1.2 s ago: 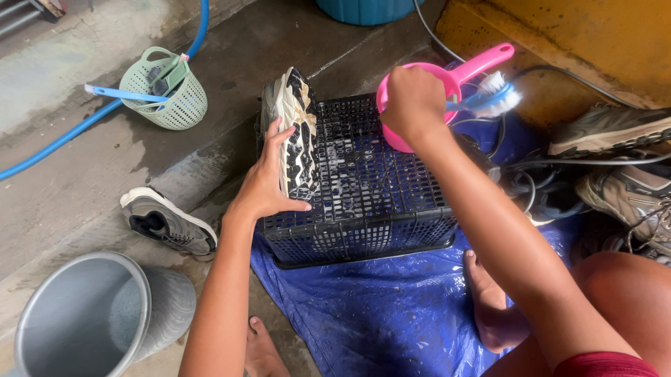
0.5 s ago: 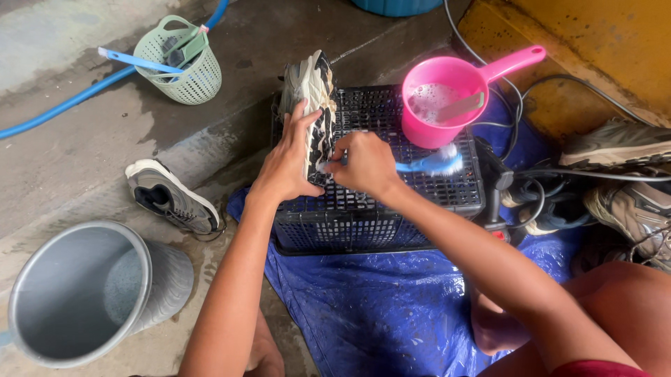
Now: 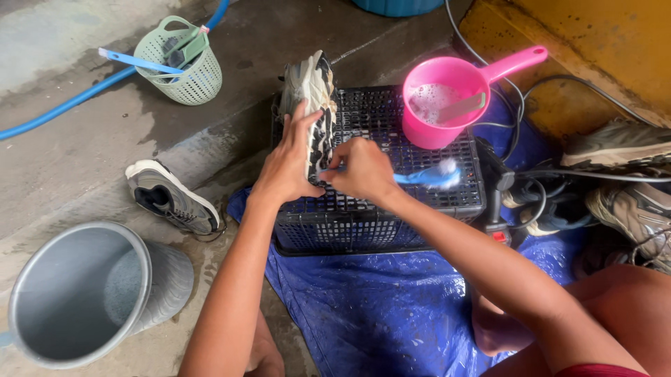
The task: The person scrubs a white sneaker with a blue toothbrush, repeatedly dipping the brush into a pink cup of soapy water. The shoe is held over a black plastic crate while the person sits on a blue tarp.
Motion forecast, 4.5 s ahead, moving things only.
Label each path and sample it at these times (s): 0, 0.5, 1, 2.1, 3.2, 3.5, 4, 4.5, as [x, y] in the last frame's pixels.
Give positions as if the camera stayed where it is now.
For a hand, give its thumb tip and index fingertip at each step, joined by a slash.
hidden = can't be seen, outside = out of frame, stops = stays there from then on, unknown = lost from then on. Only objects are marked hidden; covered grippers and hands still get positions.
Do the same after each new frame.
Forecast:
blue scrub brush with white bristles: [398, 178] [397, 186] [394, 194] [400, 180] [411, 188] [412, 191] [409, 190] [423, 151]
left hand: [322, 200]/[321, 114] [321, 197]/[319, 115] [320, 194]/[320, 116] [320, 201]/[318, 109] [328, 198]/[327, 107] [326, 197]/[328, 106] [326, 192]/[327, 106] [336, 178]/[330, 105]
right hand: [325, 177]/[330, 171] [326, 176]/[331, 170] [325, 175]/[334, 172] [324, 174]/[334, 169] [341, 169]/[350, 166] [339, 173]/[351, 171] [338, 175]/[349, 171] [347, 152]/[356, 145]

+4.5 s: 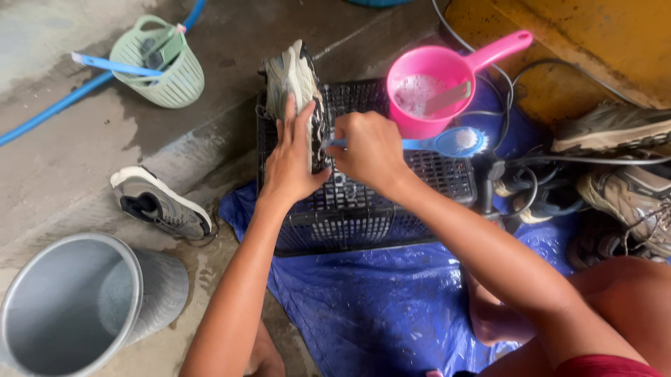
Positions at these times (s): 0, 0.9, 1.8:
white sneaker with black tread: [295, 104] [313, 118] [317, 112]
blue scrub brush with white bristles: [411, 145] [486, 96] [396, 147]
left hand: [325, 176]/[313, 103] [308, 180]/[303, 117] [315, 168]/[314, 113]
right hand: [334, 150]/[343, 142] [405, 95]/[417, 90] [321, 162]/[318, 160]

